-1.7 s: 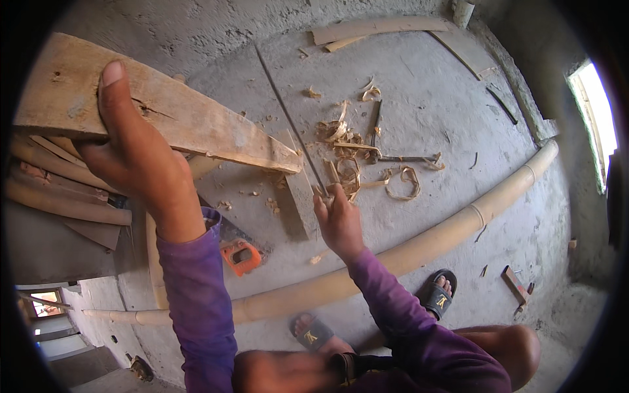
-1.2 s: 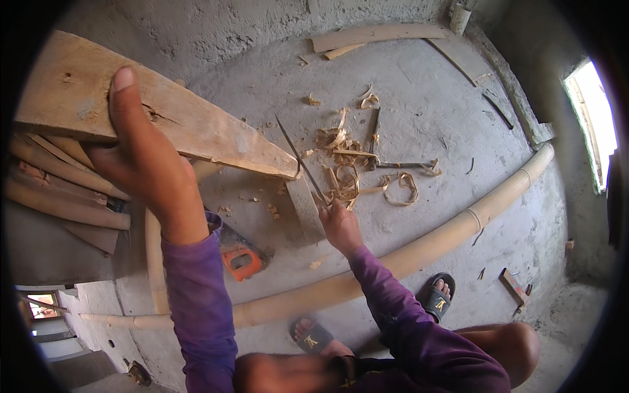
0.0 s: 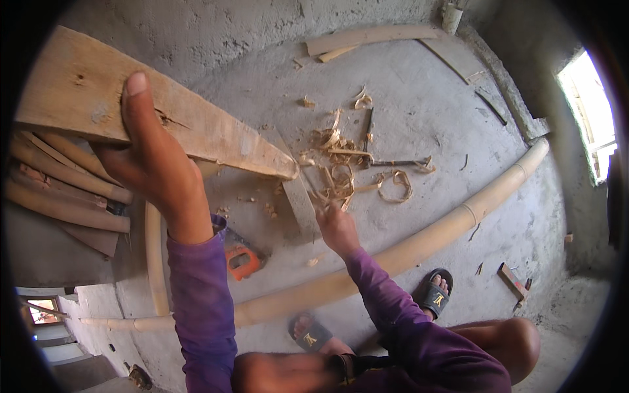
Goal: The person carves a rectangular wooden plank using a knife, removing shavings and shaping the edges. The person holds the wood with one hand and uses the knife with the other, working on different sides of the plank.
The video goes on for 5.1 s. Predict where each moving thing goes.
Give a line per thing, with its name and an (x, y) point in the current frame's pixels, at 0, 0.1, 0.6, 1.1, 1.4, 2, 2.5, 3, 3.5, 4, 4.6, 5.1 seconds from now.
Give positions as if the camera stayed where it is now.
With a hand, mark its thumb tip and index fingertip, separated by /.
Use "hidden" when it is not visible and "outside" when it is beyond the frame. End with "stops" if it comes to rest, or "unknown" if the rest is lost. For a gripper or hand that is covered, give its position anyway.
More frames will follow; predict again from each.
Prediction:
rectangular wooden plank: (185, 122) (183, 120) (182, 123) (183, 124) (189, 145) (203, 118) (206, 115) (206, 118) (207, 110) (213, 113) stops
long-bladed knife: (305, 175) (303, 168) (306, 159) (308, 166) (314, 158) (304, 170) (304, 165) (312, 136) (308, 167) (306, 161) (315, 180) (308, 171)
left hand: (138, 75)/(108, 89) (141, 75)/(109, 85) (139, 73)/(104, 86) (135, 80)/(109, 87) (79, 157)/(107, 104) (103, 94)/(123, 77) (124, 75)/(137, 73) (126, 80)/(133, 76) (131, 76)/(138, 72) (136, 72)/(136, 71) (134, 74)/(142, 67) (130, 73)/(137, 72)

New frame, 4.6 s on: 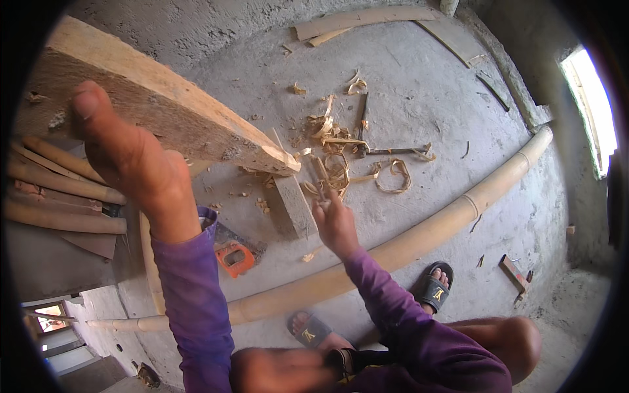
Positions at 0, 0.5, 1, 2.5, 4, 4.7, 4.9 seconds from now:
rectangular wooden plank: (182, 118) (184, 116) (189, 119) (181, 124) (177, 166) stops
long-bladed knife: (307, 172) (299, 163) (300, 158) (300, 152) (292, 162) (287, 161) (295, 169)
left hand: (84, 97)/(105, 78) (83, 94)/(101, 83) (77, 99)/(89, 79) (71, 123)/(98, 86) (58, 221)/(129, 103) (55, 217)/(135, 98) (55, 220)/(135, 97)
right hand: (318, 206)/(324, 209) (316, 201)/(324, 200) (315, 205)/(322, 207) (316, 205)/(326, 201) (316, 220)/(325, 218) (313, 221)/(323, 220) (315, 216)/(324, 215)

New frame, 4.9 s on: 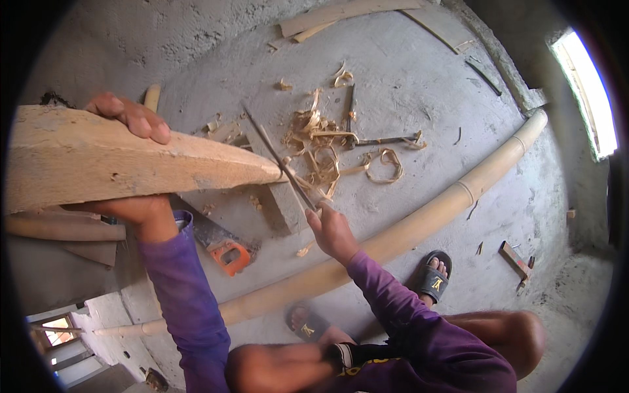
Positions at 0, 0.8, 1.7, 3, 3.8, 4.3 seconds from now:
rectangular wooden plank: (157, 163) (159, 166) (153, 166) (153, 152) (154, 147) (150, 146)
long-bladed knife: (282, 164) (297, 173) (278, 162) (270, 144) (266, 136) (272, 156)
left hand: (51, 226)/(116, 106) (58, 237)/(114, 109) (54, 216)/(113, 113) (48, 204)/(102, 110) (45, 196)/(102, 103) (48, 200)/(101, 102)
right hand: (304, 210)/(315, 209) (310, 212)/(320, 209) (303, 208)/(312, 206) (295, 192)/(304, 192) (295, 195)/(303, 191) (294, 188)/(303, 200)

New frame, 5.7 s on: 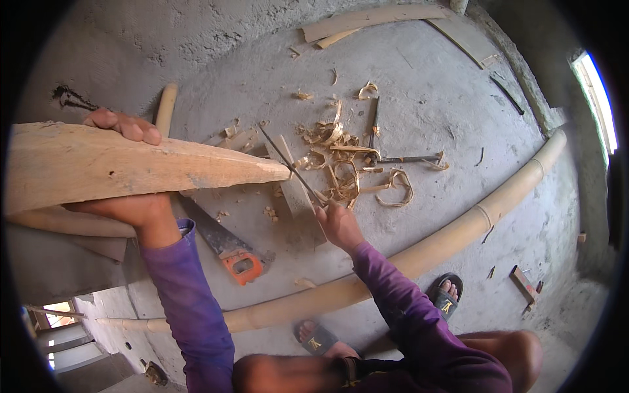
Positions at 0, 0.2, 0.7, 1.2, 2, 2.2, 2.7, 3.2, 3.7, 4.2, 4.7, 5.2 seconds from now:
rectangular wooden plank: (162, 165) (161, 173) (147, 173) (143, 181) (149, 202) (158, 223) (181, 251) (216, 196) (139, 220) (148, 264) (123, 134) (169, 70)
long-bladed knife: (294, 171) (292, 162) (294, 166) (292, 165) (306, 161) (304, 155) (338, 143) (353, 165) (353, 165) (353, 165) (360, 156) (371, 10)
left hand: (54, 219)/(109, 118) (56, 221)/(109, 121) (60, 216)/(107, 134) (64, 223)/(108, 143) (77, 239)/(100, 189) (85, 264)/(93, 243) (82, 300)/(91, 310) (166, 260)/(172, 238) (130, 266)/(130, 212) unknown
right hand: (318, 207)/(327, 208) (317, 207)/(325, 207) (318, 207)/(327, 206) (314, 205)/(325, 204) (334, 200)/(345, 197) (342, 193)/(349, 194) (354, 155)/(354, 157) (304, 94)/(308, 87) (34, 178)/(81, 68) (357, 159)/(372, 144) (392, 184)/(388, 173) (455, 72)/(444, 73)

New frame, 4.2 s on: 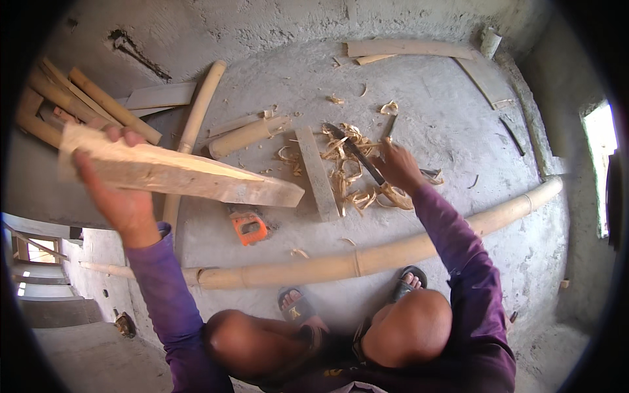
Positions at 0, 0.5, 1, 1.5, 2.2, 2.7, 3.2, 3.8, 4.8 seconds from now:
rectangular wooden plank: (197, 177) (222, 78) (262, 51) (268, 51) (269, 51) (269, 53) (269, 57) stops
long-bladed knife: (368, 165) (371, 162) (400, 49) (330, 30) (357, 16) (377, 8) (316, 54) (347, 41) hidden
left hand: (74, 148)/(100, 117) (74, 52)/(105, 45) (206, 11)/(209, 24) (221, 18)/(228, 27) (224, 22)/(226, 30) (220, 26)/(225, 32) stops
right hand: (368, 158)/(382, 150) (392, 189)/(391, 180) (444, 99)/(440, 100) (358, 119)/(368, 111) (350, 121)/(360, 119) (367, 108)/(376, 105) (342, 125)/(358, 131) (364, 140)/(366, 131) (347, 144)/(357, 145)

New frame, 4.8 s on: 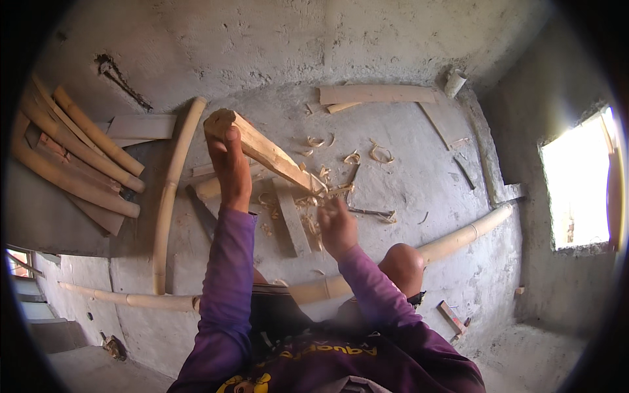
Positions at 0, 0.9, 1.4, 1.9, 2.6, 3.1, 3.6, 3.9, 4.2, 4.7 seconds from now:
rectangular wooden plank: (270, 155) (271, 153) (271, 152) (271, 147) (276, 147) (284, 158) (293, 175) (295, 177) (294, 183) (301, 187)
long-bladed knife: hidden (309, 177) (309, 174) (313, 175) (323, 179) (322, 181) (302, 179) (310, 147) (306, 176) (314, 181)
left hand: (229, 131)/(224, 117) (229, 124)/(228, 113) (226, 124)/(227, 112) (236, 119)/(236, 108) (235, 114)/(239, 104) (263, 108)/(241, 107) (262, 138)/(235, 133) (269, 150)/(237, 143) (263, 158)/(236, 151) (274, 164)/(238, 154)
right hand: (320, 210)/(327, 208) (319, 214)/(327, 211) (320, 208)/(327, 208) (322, 210)/(324, 213) (327, 212)/(333, 215) (327, 213)/(330, 216) (320, 229)/(327, 225) (328, 238)/(334, 235) (324, 239)/(328, 243) (332, 236)/(335, 241)

